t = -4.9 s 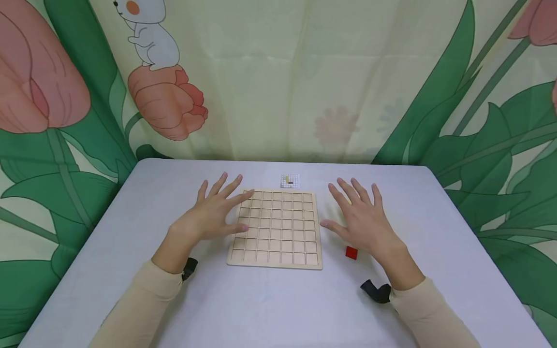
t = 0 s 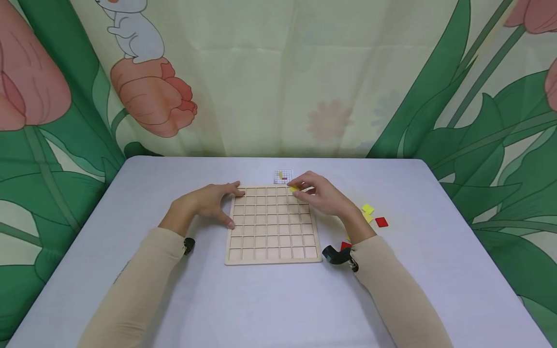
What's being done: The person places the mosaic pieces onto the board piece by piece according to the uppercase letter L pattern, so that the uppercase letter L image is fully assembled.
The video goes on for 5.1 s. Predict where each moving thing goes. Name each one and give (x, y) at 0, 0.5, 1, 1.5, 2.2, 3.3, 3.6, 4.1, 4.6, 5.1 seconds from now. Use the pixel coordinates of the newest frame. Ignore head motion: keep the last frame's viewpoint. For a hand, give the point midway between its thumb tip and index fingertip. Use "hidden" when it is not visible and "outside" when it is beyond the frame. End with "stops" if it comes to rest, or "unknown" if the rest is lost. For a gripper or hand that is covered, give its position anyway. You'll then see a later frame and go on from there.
yellow square mosaic tile: (292, 189) (279, 194) (266, 197) (261, 198) stops
right hand: (294, 191) (279, 195) (267, 197) (263, 199) (265, 196) (329, 212) (345, 219) (356, 221) (364, 219) (364, 225)

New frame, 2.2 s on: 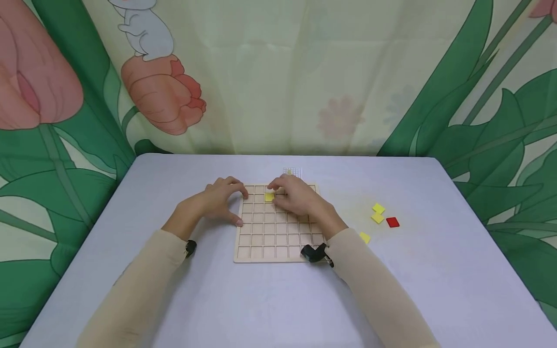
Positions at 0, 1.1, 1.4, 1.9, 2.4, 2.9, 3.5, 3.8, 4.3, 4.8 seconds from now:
right hand: (274, 195) (339, 211) (355, 219) (367, 221) (375, 219) (375, 226) (370, 230) (368, 233) (365, 239) (367, 241)

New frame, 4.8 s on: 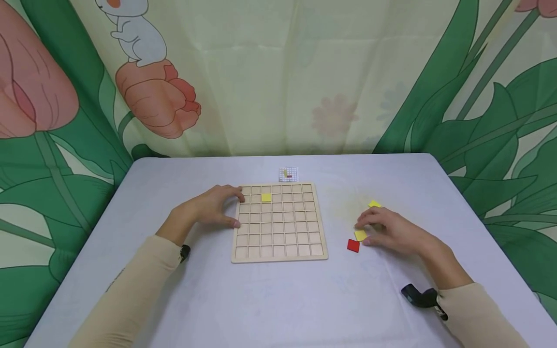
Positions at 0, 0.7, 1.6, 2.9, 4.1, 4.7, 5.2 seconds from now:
yellow square mosaic tile: (360, 234) (359, 225) (332, 204) (294, 202) (267, 204) stops
right hand: (363, 238) (363, 229) (332, 209) (295, 204) (269, 206) stops

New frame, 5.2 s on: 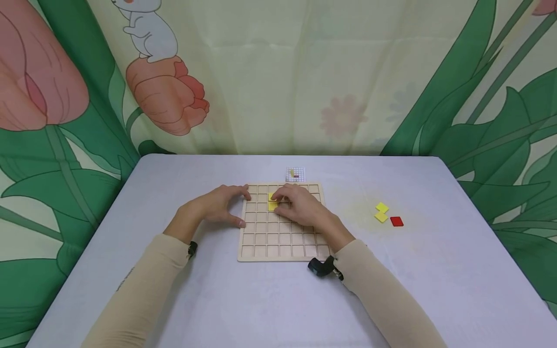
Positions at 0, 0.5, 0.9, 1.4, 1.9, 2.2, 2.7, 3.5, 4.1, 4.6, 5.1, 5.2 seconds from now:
right hand: (276, 206) (298, 206) (316, 205) (338, 202) (362, 199) (371, 200) (383, 207) (385, 213) (384, 211) (387, 209) (387, 201) (387, 200)

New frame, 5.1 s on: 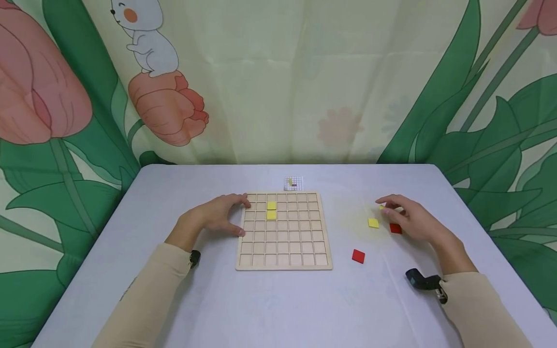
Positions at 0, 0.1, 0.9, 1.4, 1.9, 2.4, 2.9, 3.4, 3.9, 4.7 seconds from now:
yellow square mosaic tile: (382, 206) (380, 205) (356, 199) (340, 197) (321, 198) (307, 199) (287, 208) (275, 217) (272, 222) (271, 224)
right hand: (383, 208) (383, 208) (356, 202) (340, 201) (321, 201) (306, 203) (285, 211) (272, 220) (270, 223) (271, 226)

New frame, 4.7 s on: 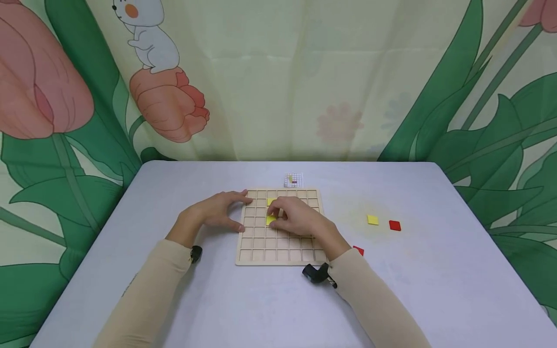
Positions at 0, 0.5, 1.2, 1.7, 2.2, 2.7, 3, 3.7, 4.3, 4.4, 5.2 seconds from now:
right hand: (271, 223) (293, 220) (317, 210) (337, 206) (355, 207) (368, 215) (375, 216) stops

